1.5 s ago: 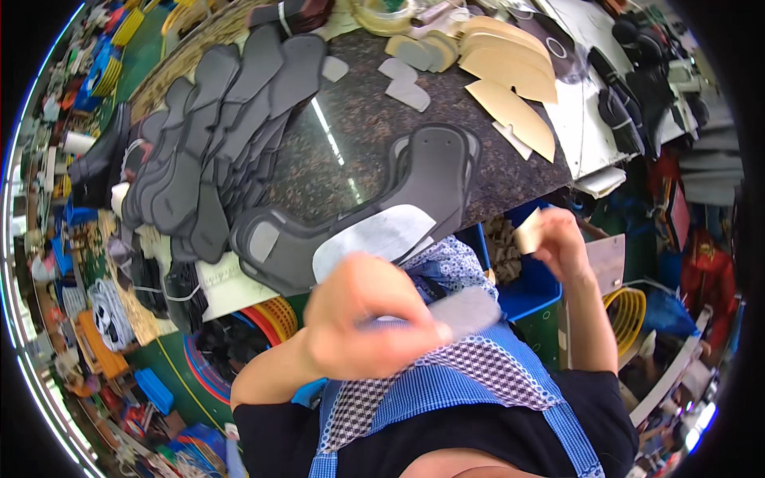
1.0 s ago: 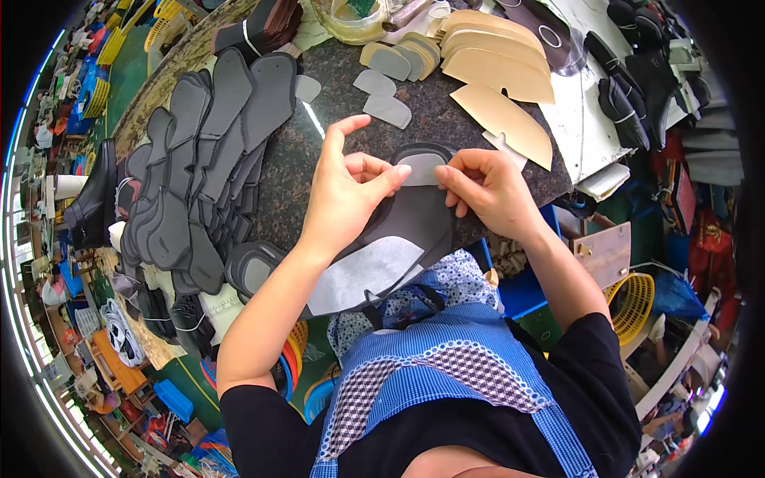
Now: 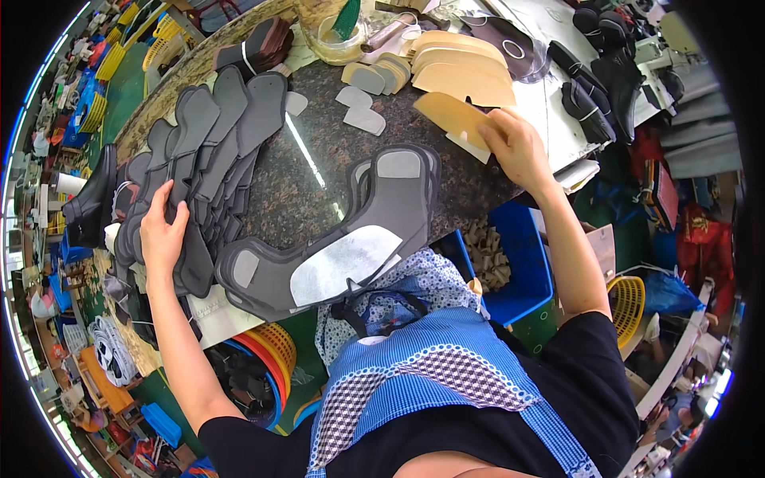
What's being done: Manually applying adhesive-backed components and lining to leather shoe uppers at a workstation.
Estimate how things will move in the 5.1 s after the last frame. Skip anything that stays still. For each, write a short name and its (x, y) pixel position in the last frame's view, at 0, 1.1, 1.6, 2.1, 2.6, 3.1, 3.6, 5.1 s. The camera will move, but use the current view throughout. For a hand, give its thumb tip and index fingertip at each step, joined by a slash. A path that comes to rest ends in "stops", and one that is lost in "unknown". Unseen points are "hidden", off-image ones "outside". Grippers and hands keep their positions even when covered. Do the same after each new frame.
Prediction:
small grey adhesive patch: hidden hidden hidden hidden hidden hidden (373, 108) (424, 280)
long notched adhesive lining: (454, 117) (399, 283) (410, 336) (371, 364) (366, 273) (346, 261) (357, 256) (354, 267)
dark grey leather shoe upper: (161, 209) (326, 256) stops
left hand: (177, 202)/(168, 180) (386, 271)/(380, 260) (400, 307)/(412, 290) (351, 379)/(328, 374) (322, 294)/(303, 296) (321, 279)/(298, 277) (360, 313)/(350, 265) (417, 264)/(419, 239)
right hand: (484, 131)/(490, 125) (410, 262)/(401, 251) (420, 296)/(423, 312) (536, 268)/(546, 262) (404, 258)/(433, 250) (382, 246)/(416, 235) (365, 115)/(387, 99) (435, 272)/(439, 287)

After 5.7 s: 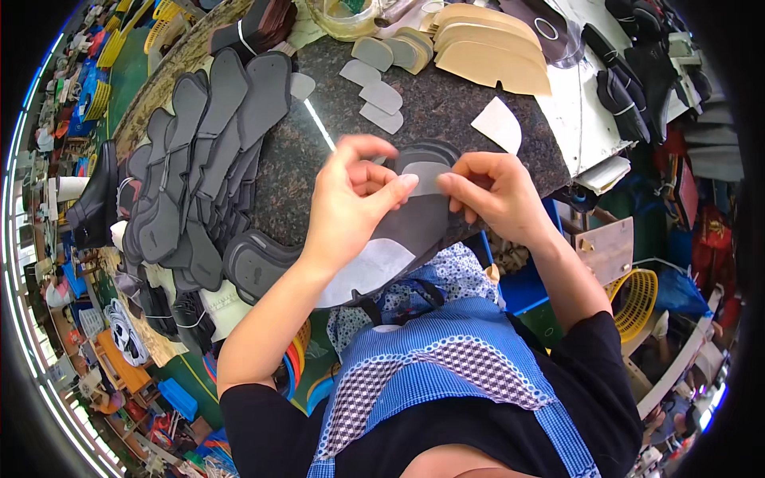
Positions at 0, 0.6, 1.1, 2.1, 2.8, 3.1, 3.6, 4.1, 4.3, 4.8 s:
small grey adhesive patch: (381, 96) (381, 96) (385, 85) (329, 379) (241, 267) (244, 263) (244, 264) (244, 264) (244, 264) hidden
stack of tan-backed linings: (494, 67) (494, 67) (494, 67) (494, 67) (494, 67) (494, 67) (494, 67) (494, 67) (494, 67) (476, 58)
dark grey leather shoe upper: hidden hidden hidden hidden hidden hidden hidden hidden (170, 131) (374, 221)
small tan backing paper: hidden hidden hidden (511, 267) (274, 262) (279, 259) (494, 189) hidden hidden hidden
left hand: (414, 184)/(393, 160) (398, 185)/(397, 173) (337, 174)/(319, 140) (334, 379)/(321, 380) (247, 271)/(232, 269) (254, 268)/(241, 266) (255, 271)/(250, 260) (179, 183)/(172, 168) (142, 219)/(129, 190) (395, 267)/(386, 212)
right hand: (442, 182)/(451, 197) (403, 100)/(425, 91) (378, 95)/(385, 74) (523, 254)/(534, 257) (263, 248)/(282, 249) (273, 247)/(285, 249) (461, 164)/(462, 163) (558, 187)/(559, 224) (539, 96)/(542, 88) (504, 90)/(519, 71)

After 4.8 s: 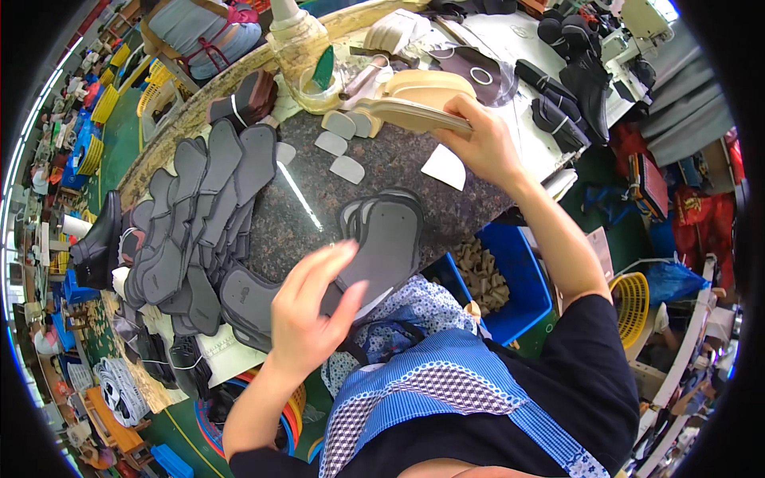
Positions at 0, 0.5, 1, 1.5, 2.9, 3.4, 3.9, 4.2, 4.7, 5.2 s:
small grey adhesive patch: (347, 170) (347, 170) (347, 170) (347, 170) (347, 170) (347, 170) (347, 170) (346, 166) (332, 211) (417, 321)
long notched adhesive lining: hidden hidden hidden (412, 194) (373, 385) (324, 308) (332, 301) (340, 308) (320, 313) (320, 313)
stack of tan-backed linings: (412, 116) (423, 208) (421, 156) (441, 162) stops
dark grey leather shoe upper: (353, 275) (331, 274) stops
left hand: (363, 290)/(350, 245) (423, 218)/(416, 202) (389, 189)/(359, 162) (390, 265)/(346, 219) (351, 402)/(318, 400) (294, 317)/(287, 320) (358, 345)/(340, 293) (361, 329)/(354, 275) (323, 216)/(318, 218) (402, 325)/(402, 296)
right hand: (439, 138)/(448, 118) (426, 158)/(426, 164) (447, 153)/(450, 145) (457, 187)/(449, 192) (511, 297)/(516, 287) (354, 291)/(379, 274) (370, 244)/(395, 229) (353, 176)/(348, 153) (338, 214)/(335, 206) (426, 310)/(421, 312)

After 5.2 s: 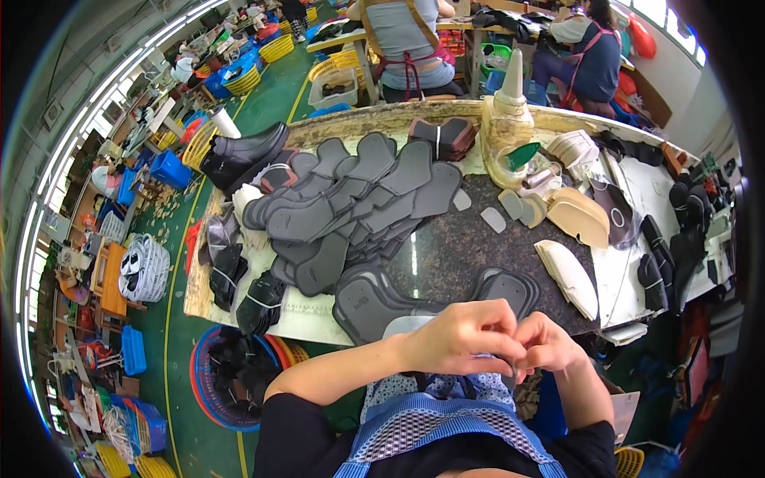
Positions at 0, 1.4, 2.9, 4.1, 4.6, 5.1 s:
small grey adhesive patch: (510, 373) (510, 289) stops
small grey adhesive patch: hidden hidden (464, 282) (355, 295) (358, 286) (358, 286)
left hand: (504, 369)/(523, 346) (500, 287)/(491, 268) (459, 280)/(454, 256) (355, 303)/(337, 280) (347, 249)/(334, 234) (319, 194)/(320, 177)
right hand: (517, 369)/(513, 370) (516, 298)/(518, 314) (474, 276)/(470, 275) (370, 293)/(385, 301) (387, 267)/(407, 274) (582, 276)/(589, 266)

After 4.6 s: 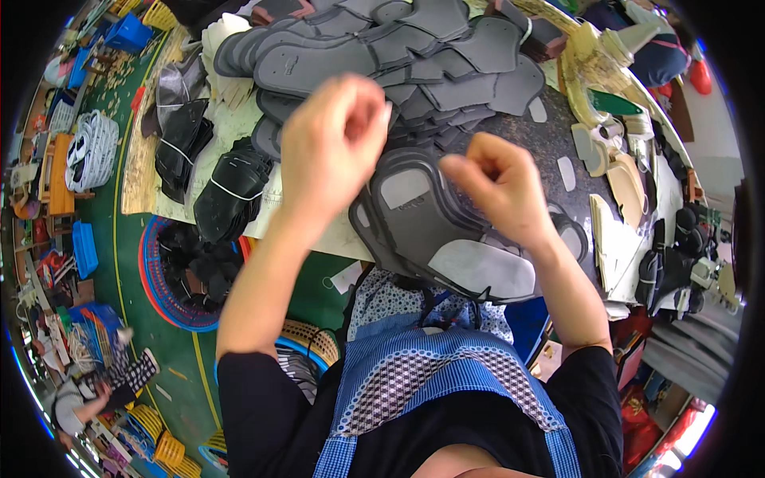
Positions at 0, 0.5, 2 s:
long notched adhesive lining: hidden (599, 224) (539, 370)
dark grey leather shoe upper: hidden (395, 15) (502, 290)
left hand: (386, 124)/(371, 96) (375, 28)/(381, 5) (561, 366)/(577, 333)
right hand: (448, 167)/(472, 183) (614, 245)/(619, 237) (564, 366)/(560, 362)

